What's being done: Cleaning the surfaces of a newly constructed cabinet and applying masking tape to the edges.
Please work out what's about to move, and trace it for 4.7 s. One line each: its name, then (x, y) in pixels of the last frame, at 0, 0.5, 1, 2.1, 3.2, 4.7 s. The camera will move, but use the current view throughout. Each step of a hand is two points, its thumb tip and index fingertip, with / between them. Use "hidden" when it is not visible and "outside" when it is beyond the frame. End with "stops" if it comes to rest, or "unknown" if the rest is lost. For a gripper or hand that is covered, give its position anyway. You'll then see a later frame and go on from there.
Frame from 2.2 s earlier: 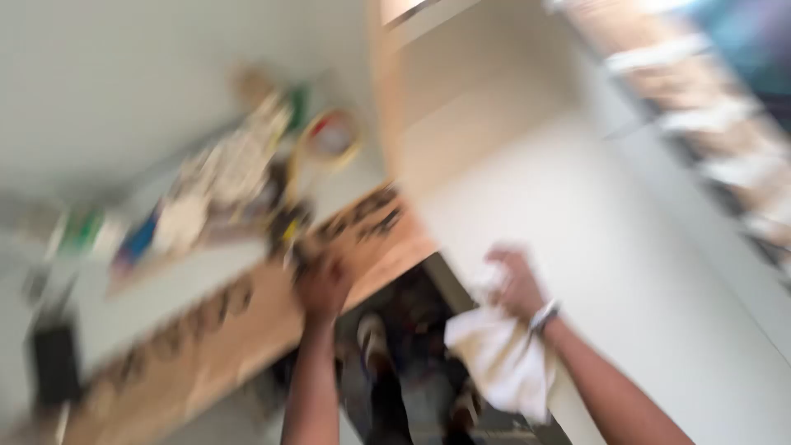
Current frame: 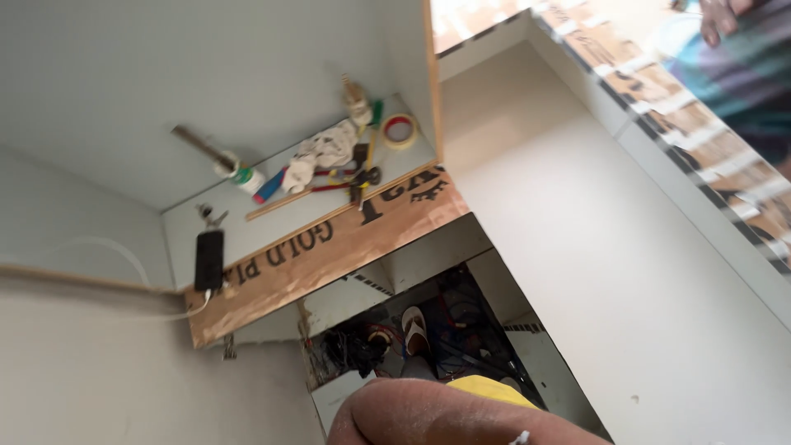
white cleaning cloth: hidden (608, 254) hidden (561, 163) (708, 337) (651, 253)
left hand: (730, 415)/(750, 400) (525, 251)/(540, 245) (533, 237)/(546, 244) (551, 204)/(543, 213) (517, 207)/(506, 170) (511, 180)/(493, 151)

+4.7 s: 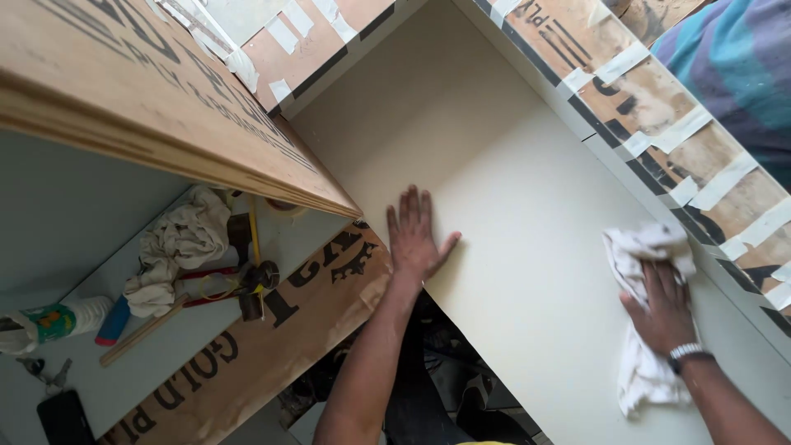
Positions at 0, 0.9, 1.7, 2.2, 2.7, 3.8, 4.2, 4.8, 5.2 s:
white cleaning cloth: (646, 309) (437, 118) (359, 147) (442, 223) (422, 212) (581, 227) (587, 250) (460, 61) (609, 294)
left hand: (462, 235)/(430, 191) (455, 204)/(413, 158) (403, 254)/(387, 231) (375, 238)/(368, 240) (374, 237)/(364, 241) (374, 236)/(363, 242) (384, 234)/(367, 236) (372, 232)/(359, 235) (376, 233)/(366, 235)
right hand: (618, 290)/(641, 253) (373, 91)/(372, 69) (322, 134)/(312, 130) (398, 202)/(395, 202) (379, 204)/(369, 200) (567, 209)/(572, 177) (573, 247)/(589, 223) (433, 57)/(429, 30) (588, 279)/(602, 256)

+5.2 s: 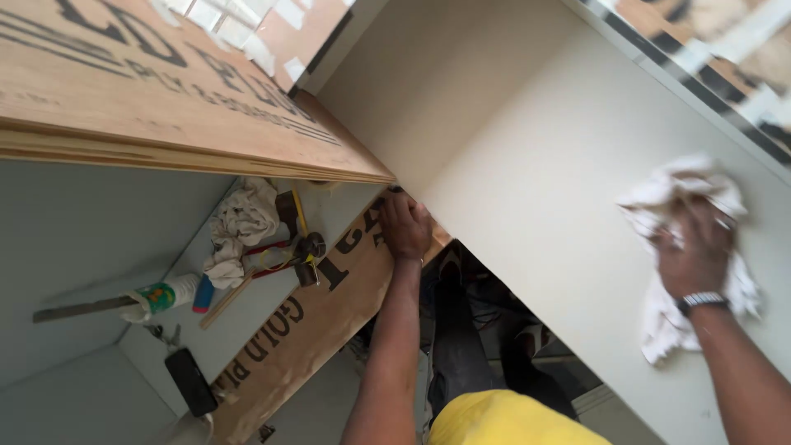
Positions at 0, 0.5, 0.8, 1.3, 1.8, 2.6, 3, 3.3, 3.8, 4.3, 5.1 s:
white cleaning cloth: (686, 247) (763, 419) (679, 323) outside outside outside (681, 421) outside outside outside outside
left hand: (420, 205)/(411, 208) (442, 205)/(434, 212) (583, 176)/(568, 152) (630, 166)/(610, 117) (755, 282)/(751, 226) (776, 288)/(775, 239) (774, 291)/(769, 245) outside/(697, 439) outside outside outside
right hand: (660, 232)/(677, 205) (757, 390)/outside (656, 319)/(704, 312) outside outside outside (660, 419)/(687, 405) outside outside outside outside

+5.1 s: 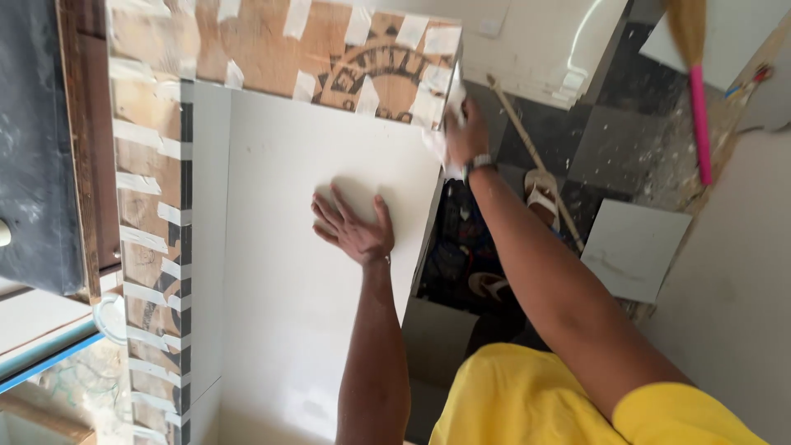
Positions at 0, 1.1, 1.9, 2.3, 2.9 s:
white cleaning cloth: (447, 124) (653, 207) (531, 178) (646, 165) (670, 145)
left hand: (377, 190)/(328, 178) (410, 218)/(360, 229) (504, 185)/(509, 170) (586, 164)/(594, 135) (637, 190)/(626, 119)
right hand: (448, 111)/(458, 105) (646, 180)/(635, 183) (585, 228)/(538, 204) (603, 136)/(587, 140) (705, 172)/(631, 158)

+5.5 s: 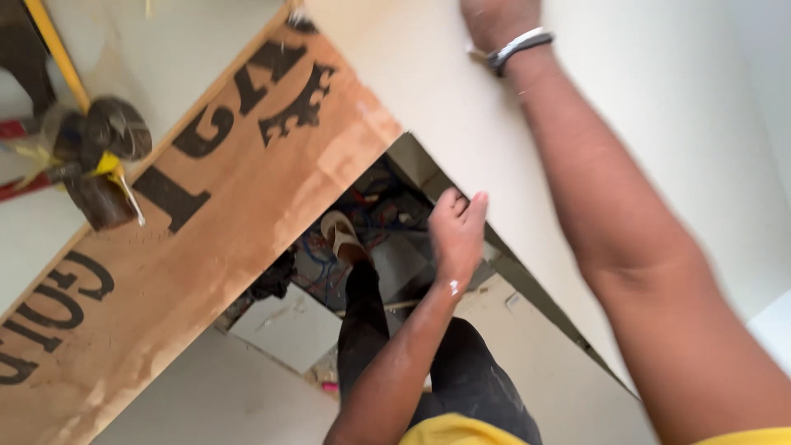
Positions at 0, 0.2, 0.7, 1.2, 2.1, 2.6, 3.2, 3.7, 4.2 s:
white cleaning cloth: hidden (469, 28) (708, 265) outside (718, 233) (650, 151) (529, 7) outside outside
left hand: (482, 194)/(480, 191) (479, 192)/(478, 196) (522, 112)/(503, 101) outside outside outside outside outside outside

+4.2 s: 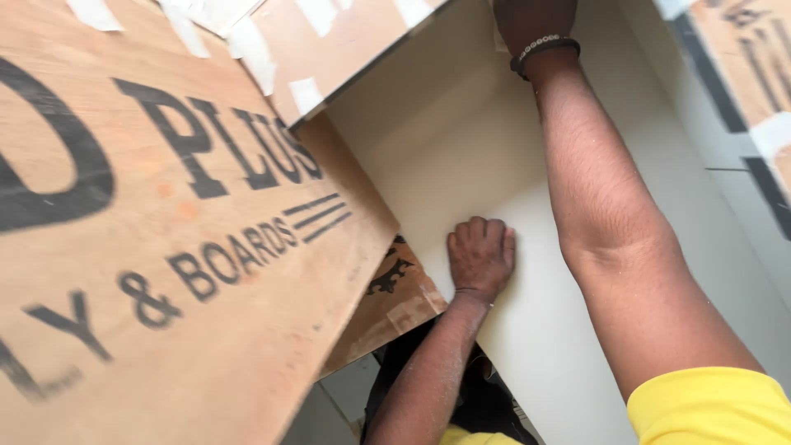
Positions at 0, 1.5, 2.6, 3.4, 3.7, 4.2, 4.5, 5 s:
white cleaning cloth: (502, 35) (500, 60) outside outside outside outside outside outside
left hand: (510, 232)/(498, 231) (508, 233)/(489, 230) outside outside outside outside outside (560, 409)/(580, 350)
right hand: outside/(519, 11) (489, 80)/(494, 47) outside outside outside outside outside outside

